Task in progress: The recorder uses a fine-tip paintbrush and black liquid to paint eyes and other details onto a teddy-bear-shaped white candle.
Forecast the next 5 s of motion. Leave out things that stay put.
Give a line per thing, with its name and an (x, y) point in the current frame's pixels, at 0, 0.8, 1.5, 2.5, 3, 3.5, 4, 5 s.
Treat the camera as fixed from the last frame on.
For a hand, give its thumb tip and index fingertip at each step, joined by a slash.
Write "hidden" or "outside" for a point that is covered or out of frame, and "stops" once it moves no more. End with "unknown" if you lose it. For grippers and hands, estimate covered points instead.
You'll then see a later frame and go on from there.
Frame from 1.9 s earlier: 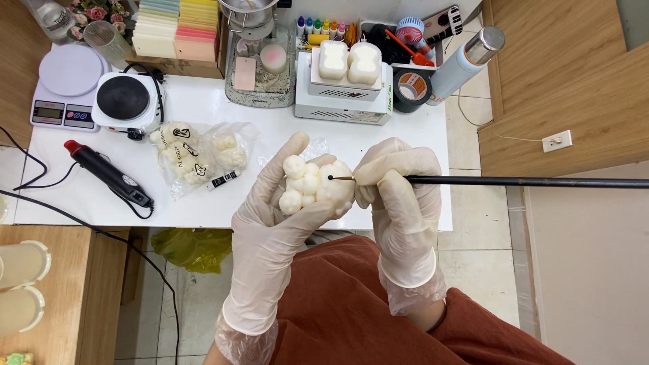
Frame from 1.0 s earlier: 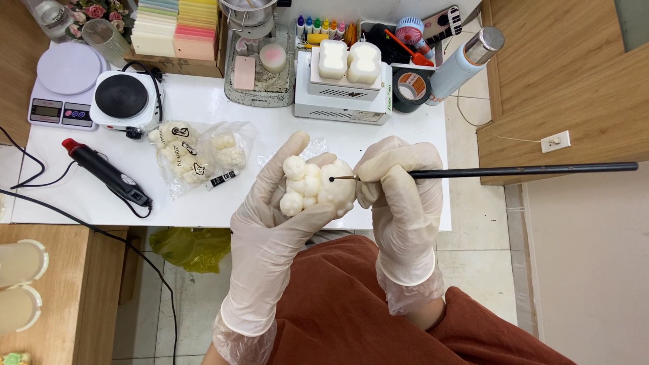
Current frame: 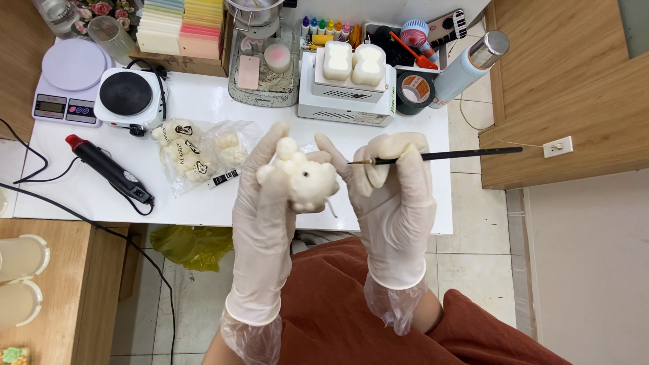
white teddy bear candle: (303, 179) (310, 191) (317, 197) (316, 196) (316, 197) (316, 196) (314, 198) (311, 193)
black fine-tip paintbrush: (438, 156) (457, 182) (471, 214) (467, 213) (466, 209) (467, 209) (466, 196) (458, 205)
left hand: (282, 179)/(281, 126) (330, 229)/(306, 141) (348, 244)/(308, 142) (347, 245)/(305, 141) (346, 245)/(307, 143) (345, 244)/(305, 142) (343, 245)/(303, 143) (345, 240)/(299, 138)
right hand: (406, 146)/(390, 158) (401, 166)/(390, 175) (391, 197)/(374, 203) (378, 193)/(358, 213) (387, 193)/(370, 202) (383, 198)/(363, 214) (392, 177)/(387, 181) (376, 194)/(380, 184)

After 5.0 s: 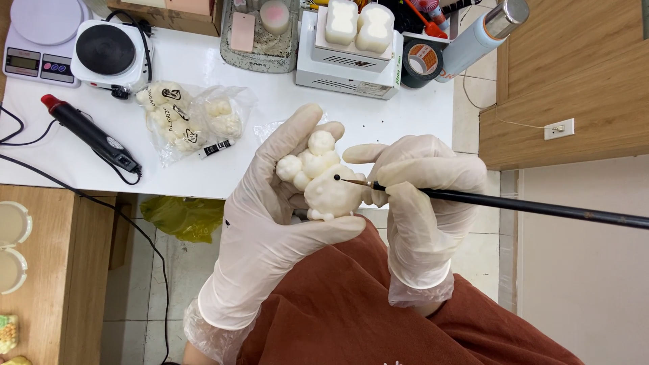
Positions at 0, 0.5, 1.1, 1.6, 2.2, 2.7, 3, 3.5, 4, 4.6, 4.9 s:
white teddy bear candle: (323, 178) (325, 178) (324, 178) (326, 178) (326, 178) (326, 178) (325, 180) (294, 159) (287, 164) (288, 161) (298, 164)
black fine-tip paintbrush: (497, 202) (499, 203) (497, 202) (499, 200) (497, 198) (497, 194) (499, 194) (459, 245) (429, 253) (433, 255) (461, 205)
left hand: (360, 232)/(311, 116) (363, 232)/(313, 115) (361, 229)/(310, 113) (364, 231)/(315, 113) (364, 229)/(313, 114) (364, 229)/(315, 114) (360, 231)/(315, 118) (324, 181)/(245, 106) (319, 186)/(235, 108) (303, 190)/(236, 118) (340, 197)/(264, 106)
right hand: (401, 184)/(404, 173) (398, 184)/(396, 180) (392, 187)/(380, 191) (391, 185)/(382, 184) (396, 183)/(390, 183) (403, 184)/(403, 179) (405, 178)/(403, 175) (357, 227)/(352, 229) (314, 229)/(313, 226) (312, 232)/(306, 229) (376, 193)/(375, 199)

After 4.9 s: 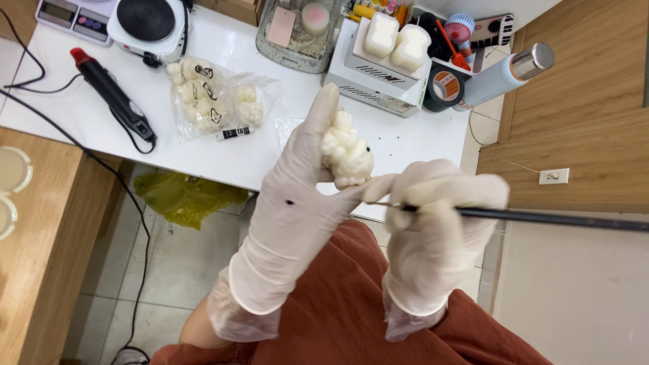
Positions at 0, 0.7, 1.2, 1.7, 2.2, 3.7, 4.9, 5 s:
white teddy bear candle: (346, 152) (379, 186) (380, 184) (381, 185) (381, 185) (381, 186) (377, 183) (365, 166)
black fine-tip paintbrush: (512, 216) (555, 230) (554, 229) (553, 227) (557, 227) (562, 235) (565, 227) (568, 264)
left hand: (377, 192)/(327, 88) (399, 250)/(382, 119) (403, 249)/(383, 116) (403, 250)/(383, 116) (404, 251)/(384, 117) (402, 250)/(384, 119) (397, 241)/(376, 117) (395, 220)/(361, 104)
right hand: (426, 192)/(422, 198) (476, 200)/(474, 195) (472, 202)/(466, 197) (475, 202)/(477, 193) (478, 203)/(474, 198) (469, 206)/(455, 207) (483, 190)/(492, 189) (497, 204)/(508, 202)

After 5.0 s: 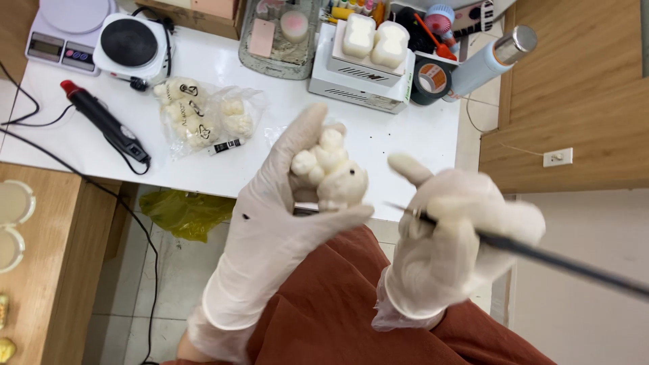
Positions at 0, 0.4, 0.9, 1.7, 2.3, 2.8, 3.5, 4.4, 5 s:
white teddy bear candle: (333, 171) (297, 154) (286, 155) (302, 158) (326, 198) (331, 199) (330, 199) (332, 200) (330, 192)
black fine-tip paintbrush: (522, 250) (448, 262) (427, 256) (441, 193) (502, 229) (499, 232) (495, 232) (504, 223) (509, 236)
left hand: (366, 221)/(323, 112) (326, 180)/(249, 103) (313, 177)/(229, 97) (319, 183)/(252, 109) (338, 251)/(325, 132) (346, 258)/(336, 131) (345, 257)/(335, 132) (344, 262)/(342, 136) (353, 252)/(334, 125)
right hand: (452, 197)/(463, 195) (334, 237)/(330, 235) (312, 230)/(318, 228) (353, 196)/(355, 201) (428, 199)/(435, 190) (415, 210)/(422, 203) (411, 210)/(419, 203) (419, 192)/(430, 190) (419, 206)/(417, 197)

